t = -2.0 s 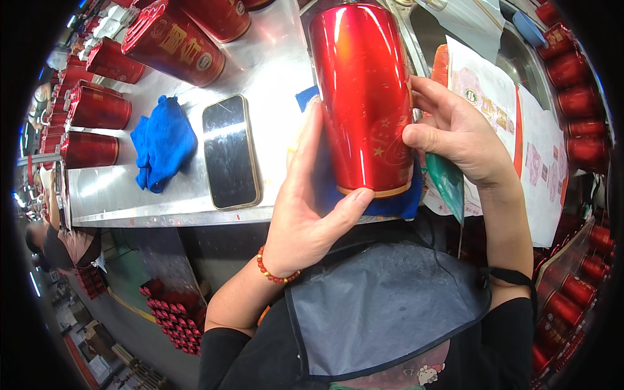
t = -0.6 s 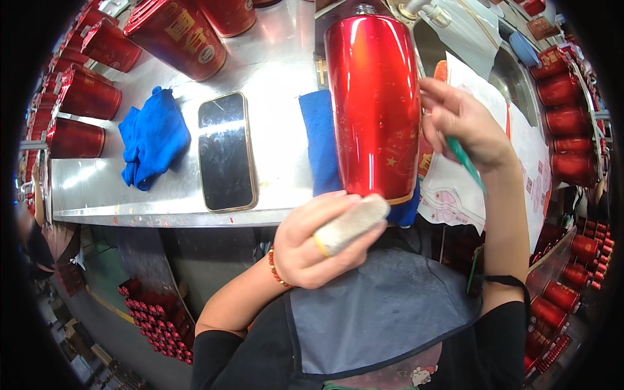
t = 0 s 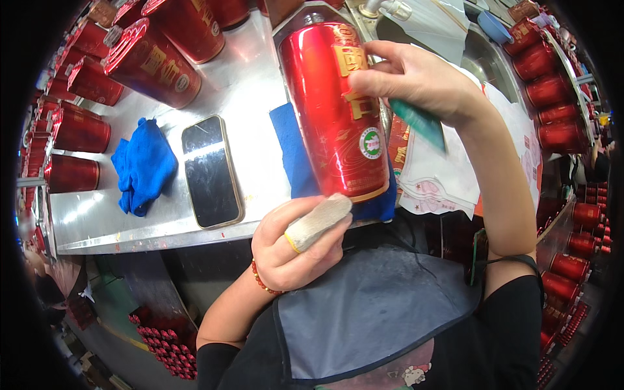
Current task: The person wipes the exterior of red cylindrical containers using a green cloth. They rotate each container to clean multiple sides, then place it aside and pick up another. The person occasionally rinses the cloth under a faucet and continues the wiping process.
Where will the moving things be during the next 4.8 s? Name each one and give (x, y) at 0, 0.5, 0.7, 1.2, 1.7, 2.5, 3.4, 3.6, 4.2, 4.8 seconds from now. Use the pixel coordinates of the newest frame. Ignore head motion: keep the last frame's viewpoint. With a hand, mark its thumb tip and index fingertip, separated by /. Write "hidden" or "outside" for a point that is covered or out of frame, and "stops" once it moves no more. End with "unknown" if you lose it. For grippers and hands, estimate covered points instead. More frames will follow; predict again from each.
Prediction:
red bottle with gold lettering: (336, 109) (334, 108) (335, 109) (336, 109) (330, 105) (332, 105) (334, 105) (330, 96) (332, 105) (334, 108)
green plastic scraper: (419, 122) (405, 120) (407, 111) (400, 118) (395, 123) (454, 126) (410, 104) (433, 109) (399, 100) (405, 78)
left hand: (324, 226)/(344, 216) (324, 230)/(345, 217) (324, 232)/(344, 218) (331, 231)/(348, 216) (346, 222)/(377, 203) (355, 217)/(382, 203) (357, 215)/(386, 203) (355, 191)/(388, 160) (338, 214)/(361, 215) (331, 212)/(344, 210)
right hand: (343, 91)/(341, 62) (328, 95)/(336, 65) (342, 91)/(329, 75) (334, 99)/(325, 67) (331, 99)/(328, 72) (411, 72)/(398, 78) (363, 49)/(346, 66) (392, 44)/(371, 52) (342, 61)/(326, 61) (359, 30)/(349, 57)

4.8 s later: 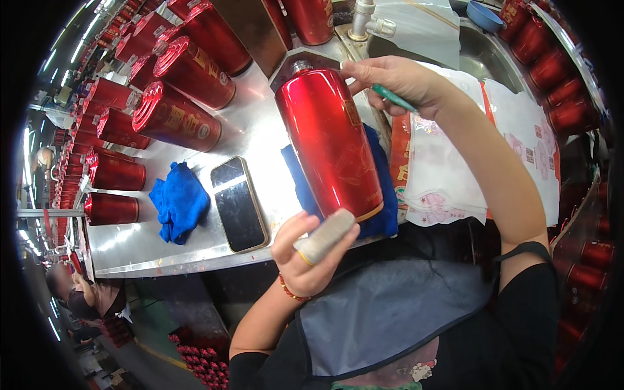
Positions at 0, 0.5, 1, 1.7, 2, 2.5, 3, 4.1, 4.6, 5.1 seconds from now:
red bottle with gold lettering: (330, 141) (329, 140) (342, 214) (611, 205) hidden hidden hidden hidden hidden hidden
plain red bottle: hidden hidden hidden hidden hidden hidden outside hidden (356, 176) (341, 162)
green plastic scraper: (393, 97) (368, 111) (440, 170) hidden hidden (539, 7) outside hidden (445, 125) (408, 151)
left hand: (343, 232)/(351, 229) (352, 210)/(312, 141) (276, 239)/(299, 177) (331, 232)/(338, 182) (313, 232)/(318, 193) (319, 231)/(322, 208) (334, 251)/(314, 217) (354, 191)/(341, 113) (339, 136)/(332, 107) (309, 123)/(317, 110)
right hand: (337, 65)/(341, 87) (324, 64)/(326, 93) (385, 121)/(391, 124) unknown

